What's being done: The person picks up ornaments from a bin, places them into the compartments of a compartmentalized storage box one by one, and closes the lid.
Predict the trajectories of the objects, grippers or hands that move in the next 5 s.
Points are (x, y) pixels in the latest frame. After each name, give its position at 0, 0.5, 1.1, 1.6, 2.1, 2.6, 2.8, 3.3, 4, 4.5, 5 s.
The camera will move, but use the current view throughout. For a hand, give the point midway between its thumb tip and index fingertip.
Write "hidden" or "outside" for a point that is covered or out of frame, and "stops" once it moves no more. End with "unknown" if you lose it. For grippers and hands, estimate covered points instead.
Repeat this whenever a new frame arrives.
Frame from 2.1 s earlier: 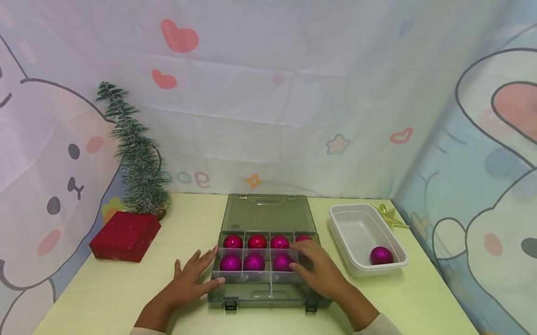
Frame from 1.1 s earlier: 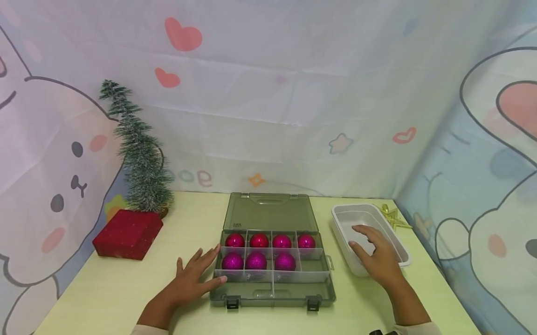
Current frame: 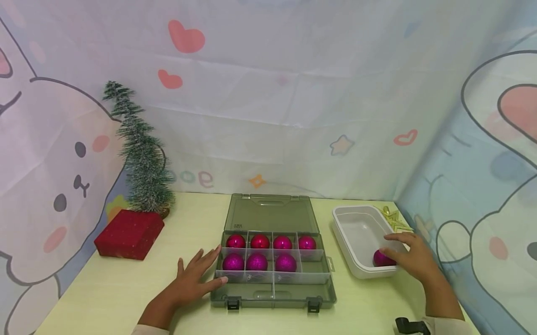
magenta glitter ball ornament: (383, 259) (383, 258) (383, 259) (380, 247) (376, 239) (377, 235) (375, 235) (370, 233) (367, 230) (348, 235) (334, 241)
right hand: (373, 240) (369, 245) (369, 247) (370, 237) (368, 229) (371, 226) (369, 227) (364, 230) (357, 227) (342, 232) (331, 238)

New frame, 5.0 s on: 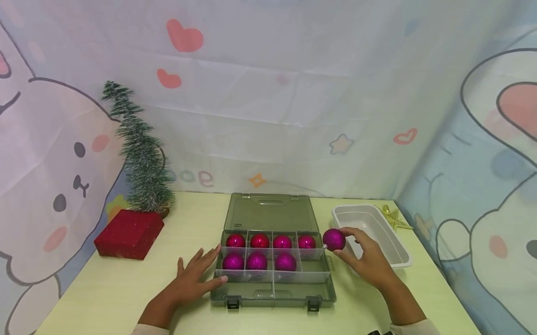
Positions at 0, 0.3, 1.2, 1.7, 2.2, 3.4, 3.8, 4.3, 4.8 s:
magenta glitter ball ornament: (334, 240) (325, 244) (317, 252) (315, 257) (314, 261) (311, 263) stops
right hand: (331, 237) (322, 240) (315, 247) (312, 251) (309, 253) (308, 253) (311, 241) (312, 229) (314, 230)

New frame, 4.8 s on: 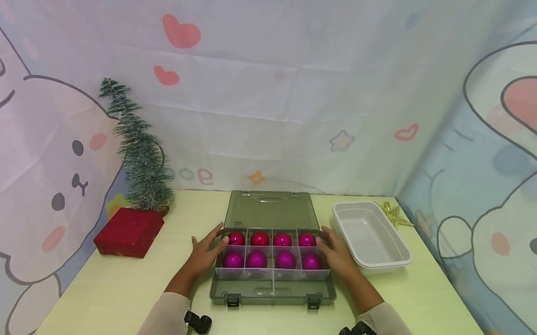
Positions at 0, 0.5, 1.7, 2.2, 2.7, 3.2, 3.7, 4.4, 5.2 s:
left hand: (226, 226) (226, 226) (226, 226) (227, 225) (227, 224) (226, 222) (228, 221) (225, 213) (220, 240)
right hand: (314, 228) (313, 229) (314, 229) (313, 230) (314, 229) (314, 227) (315, 224) (316, 217) (327, 240)

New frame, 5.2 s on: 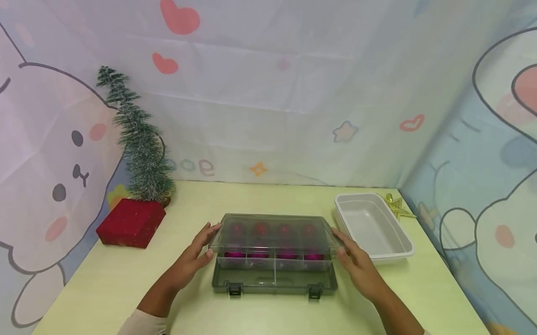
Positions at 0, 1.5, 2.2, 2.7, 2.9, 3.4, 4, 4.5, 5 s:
left hand: (222, 232) (231, 258) (235, 269) (236, 269) (236, 269) (236, 270) (237, 271) (237, 268) (238, 266)
right hand: (328, 233) (314, 269) (313, 276) stops

